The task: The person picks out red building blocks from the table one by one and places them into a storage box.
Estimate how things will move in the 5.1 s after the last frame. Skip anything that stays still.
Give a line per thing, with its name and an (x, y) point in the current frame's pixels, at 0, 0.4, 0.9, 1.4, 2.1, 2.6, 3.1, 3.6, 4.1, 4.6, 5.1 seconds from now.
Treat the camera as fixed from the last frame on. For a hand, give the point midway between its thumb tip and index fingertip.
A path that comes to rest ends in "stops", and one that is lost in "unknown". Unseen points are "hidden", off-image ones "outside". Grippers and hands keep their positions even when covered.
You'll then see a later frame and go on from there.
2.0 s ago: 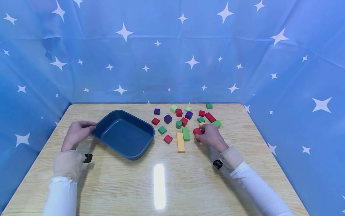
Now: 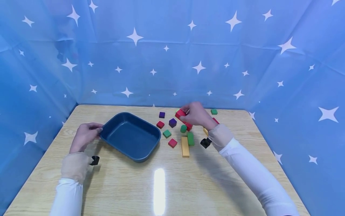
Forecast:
long red rectangular block: (181, 115) (164, 112) (144, 111) (127, 115) (114, 128) (111, 134) (111, 135) (114, 136) stops
right hand: (184, 116) (167, 112) (147, 112) (131, 116) (120, 130) (116, 136) (115, 137) (115, 137) (119, 135) (132, 121) (151, 111)

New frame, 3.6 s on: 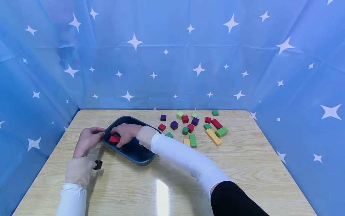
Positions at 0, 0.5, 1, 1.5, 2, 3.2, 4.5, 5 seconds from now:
flat red square block: (162, 127) (162, 127) (162, 127) (162, 127) (162, 127) (159, 125) (134, 120) (123, 127)
right hand: (117, 140) (121, 138) (134, 124) (153, 114) (161, 120) (162, 125) (136, 121) (127, 128)

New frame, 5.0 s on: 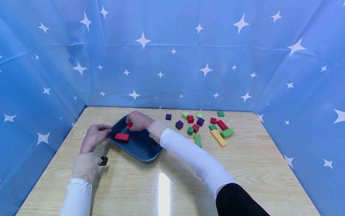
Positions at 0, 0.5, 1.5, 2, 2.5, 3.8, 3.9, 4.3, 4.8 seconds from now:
right hand: (132, 126) (130, 131) (130, 134) (136, 123) (152, 115) (192, 111) (192, 112) (192, 120) (192, 121)

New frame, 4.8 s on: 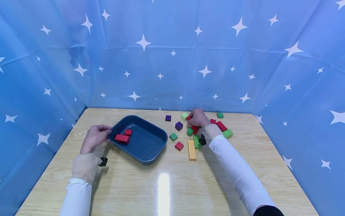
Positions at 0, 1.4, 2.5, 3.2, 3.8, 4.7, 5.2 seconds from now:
red cube block: (189, 119) (167, 110) (133, 117) (132, 126) (131, 128) (134, 129) (134, 129)
right hand: (192, 122) (169, 114) (136, 121) (137, 129) (136, 132) (129, 130) (138, 123)

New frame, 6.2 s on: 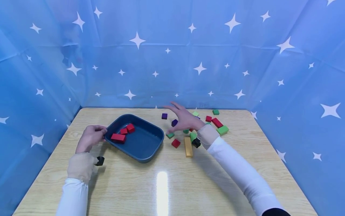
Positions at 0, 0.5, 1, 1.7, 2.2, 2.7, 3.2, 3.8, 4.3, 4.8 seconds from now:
red cube block: (191, 130) (191, 130) (191, 130) (191, 125) (191, 123) (184, 119) (169, 113) (141, 124) (128, 137) (127, 143)
right hand: (169, 119) (183, 120) (192, 124) (193, 126) (194, 123) (187, 120) (170, 115) (143, 125) (131, 138) (130, 144)

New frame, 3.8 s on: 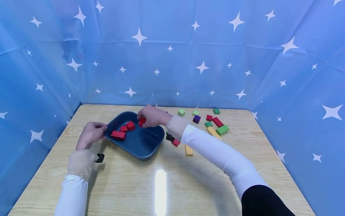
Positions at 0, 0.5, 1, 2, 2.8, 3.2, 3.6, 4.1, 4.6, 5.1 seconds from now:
red cube block: (142, 122) (129, 135) (127, 141) (129, 143) stops
right hand: (144, 123) (131, 137) (130, 142) (129, 143) (145, 127) (161, 124) (171, 128) (177, 137) (178, 141) (178, 141)

